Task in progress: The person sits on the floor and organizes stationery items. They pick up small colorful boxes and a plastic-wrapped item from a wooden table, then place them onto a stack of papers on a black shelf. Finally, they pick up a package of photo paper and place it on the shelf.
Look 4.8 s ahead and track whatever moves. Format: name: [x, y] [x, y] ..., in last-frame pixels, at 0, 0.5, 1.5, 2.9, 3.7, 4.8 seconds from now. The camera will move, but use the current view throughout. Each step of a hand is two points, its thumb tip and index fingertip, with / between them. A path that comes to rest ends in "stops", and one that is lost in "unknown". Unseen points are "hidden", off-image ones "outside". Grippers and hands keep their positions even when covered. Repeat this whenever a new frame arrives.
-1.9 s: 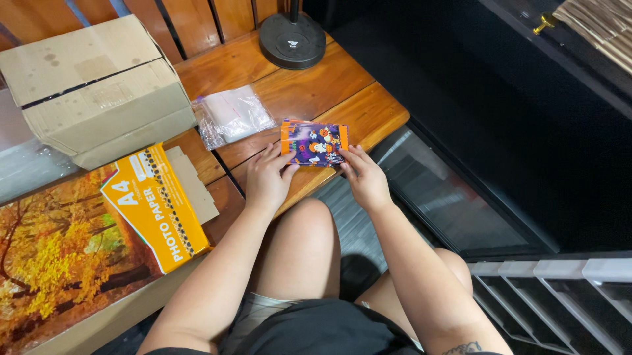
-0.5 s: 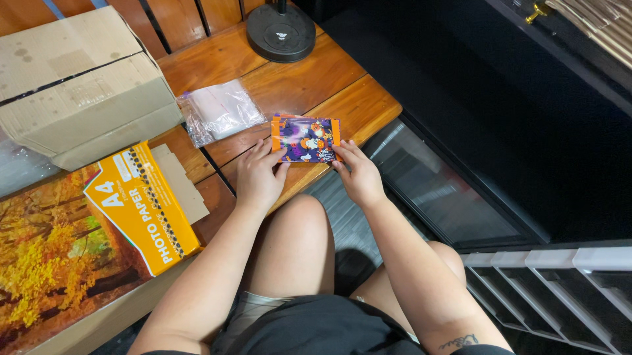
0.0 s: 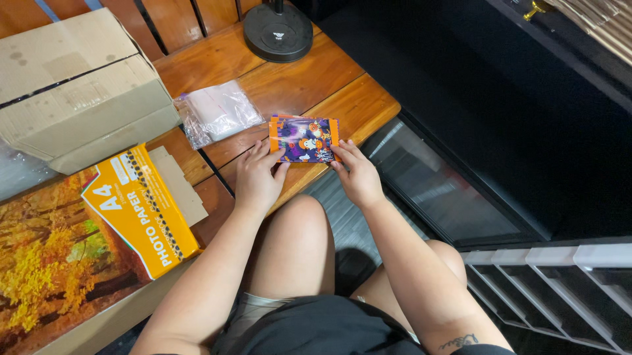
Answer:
purple ghost-print packet with orange ends: [304, 140] [305, 140] [484, 43] outside outside outside
left hand: [288, 164]/[284, 150] [291, 161]/[284, 147] [411, 90]/[426, 66] outside outside [355, 134]/[357, 112]
right hand: [332, 162]/[331, 147] [335, 156]/[334, 142] [545, 88]/[554, 63] outside outside [468, 97]/[468, 91]

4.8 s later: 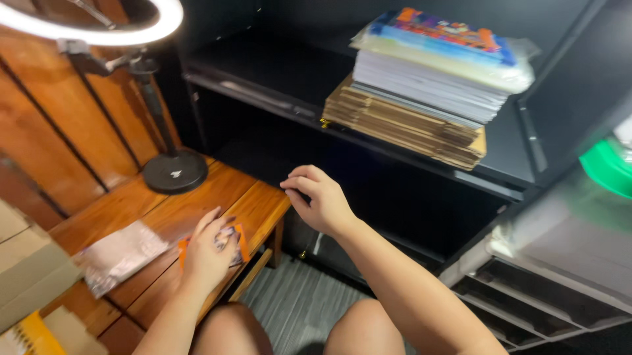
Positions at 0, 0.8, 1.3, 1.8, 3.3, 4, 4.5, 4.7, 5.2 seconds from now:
purple ghost-print packet with orange ends: [215, 246] [205, 254] stops
left hand: [236, 236]/[232, 219] [204, 283]/[190, 265] stops
right hand: [287, 189]/[283, 186] [243, 270]/[233, 248] [243, 261]/[239, 256] [241, 261]/[236, 253] [239, 266]/[239, 252] stops

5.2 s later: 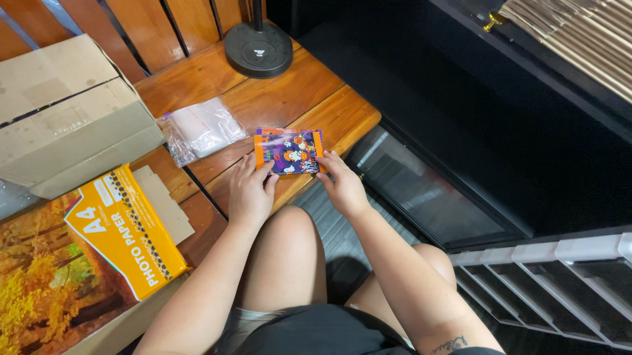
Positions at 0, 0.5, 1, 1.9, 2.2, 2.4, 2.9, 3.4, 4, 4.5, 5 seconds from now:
purple ghost-print packet with orange ends: [289, 153] [288, 150] [323, 110] outside outside outside outside outside outside outside hidden
orange Halloween packet with purple ends: hidden [339, 169] [339, 169] [339, 169] [339, 169] [339, 169] [339, 169] [339, 169] [339, 169] [339, 169] [300, 162]
left hand: [277, 175]/[273, 161] [274, 173]/[270, 158] [294, 145]/[296, 128] outside outside outside outside outside [463, 85]/[478, 40] [283, 175]/[281, 158] [281, 184]/[274, 161]
right hand: [317, 174]/[317, 158] [318, 167]/[317, 153] [365, 133]/[362, 118] outside outside outside outside outside outside [377, 154]/[371, 150] [329, 188]/[325, 158]

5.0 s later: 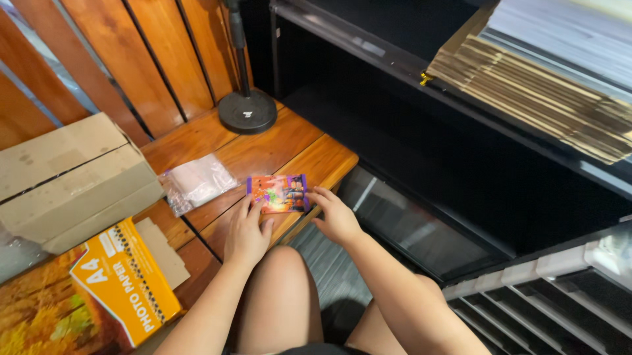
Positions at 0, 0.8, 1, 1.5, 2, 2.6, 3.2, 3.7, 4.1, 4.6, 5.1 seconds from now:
orange Halloween packet with purple ends: [278, 194] [275, 194] [275, 195] [274, 195] [275, 196] [275, 196] [275, 196] [274, 197] [274, 197] [279, 191] [323, 147]
left hand: [270, 222]/[262, 202] [271, 217]/[263, 204] [269, 215]/[265, 205] [267, 216]/[264, 207] [267, 219]/[265, 209] [267, 219]/[265, 209] [267, 219]/[263, 208] [267, 220]/[263, 209] [267, 218]/[263, 209] [266, 208]/[264, 197] [298, 167]/[298, 154]
right hand: [314, 222]/[308, 195] [308, 211]/[303, 205] [310, 209]/[304, 203] [303, 212]/[301, 202] [303, 215]/[301, 202] [303, 216]/[302, 203] [303, 216]/[303, 202] [303, 217]/[302, 203] [304, 214]/[303, 202] [311, 203]/[308, 192] [362, 162]/[359, 150]

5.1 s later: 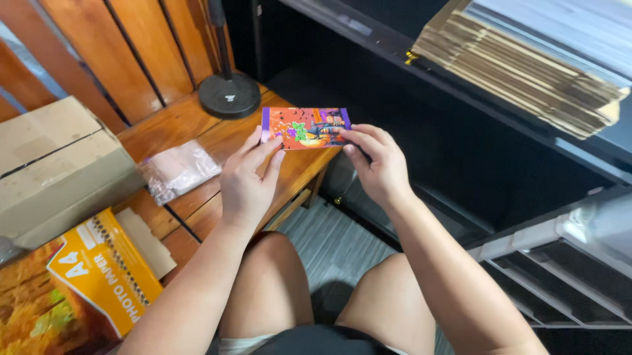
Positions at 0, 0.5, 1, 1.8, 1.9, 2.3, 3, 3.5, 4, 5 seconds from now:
orange Halloween packet with purple ends: [306, 128] outside outside outside outside outside outside stops
clear pack of plastic bags: [180, 171] [180, 171] [180, 171] [180, 171] [180, 171] [180, 171] [180, 171] [180, 171] [177, 175] [270, 181]
left hand: [282, 151]/[282, 138] [412, 45]/[417, 22] outside outside outside outside [281, 139]/[272, 123] [175, 197]/[152, 190] [191, 215]/[169, 198] [266, 213]/[255, 197]
right hand: [346, 145]/[342, 132] [544, 55]/[546, 31] outside outside outside outside [370, 86]/[369, 76] [245, 167]/[241, 158] [211, 193]/[210, 171] [299, 202]/[298, 196]

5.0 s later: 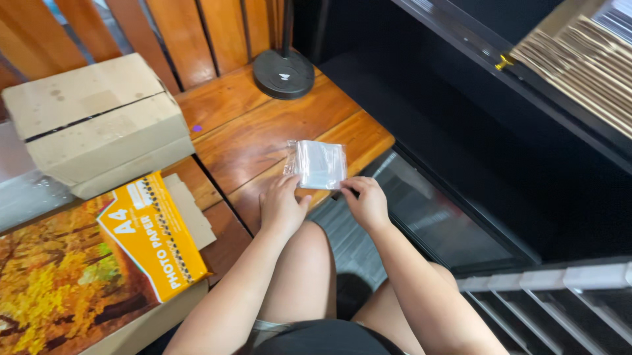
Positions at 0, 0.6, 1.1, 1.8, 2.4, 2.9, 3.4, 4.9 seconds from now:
clear pack of plastic bags: [317, 165] [329, 168] [330, 168] [330, 170] [332, 167] [365, 153] outside outside
left hand: [308, 197]/[300, 178] [317, 199]/[312, 176] [318, 198]/[312, 177] [315, 200]/[309, 173] [316, 186]/[312, 171] [337, 168]/[337, 155] [522, 90]/[550, 61] outside
right hand: [342, 191]/[342, 185] [349, 195]/[348, 179] [348, 195]/[348, 181] [346, 194]/[347, 181] [351, 186]/[352, 179] [384, 178]/[386, 169] outside outside

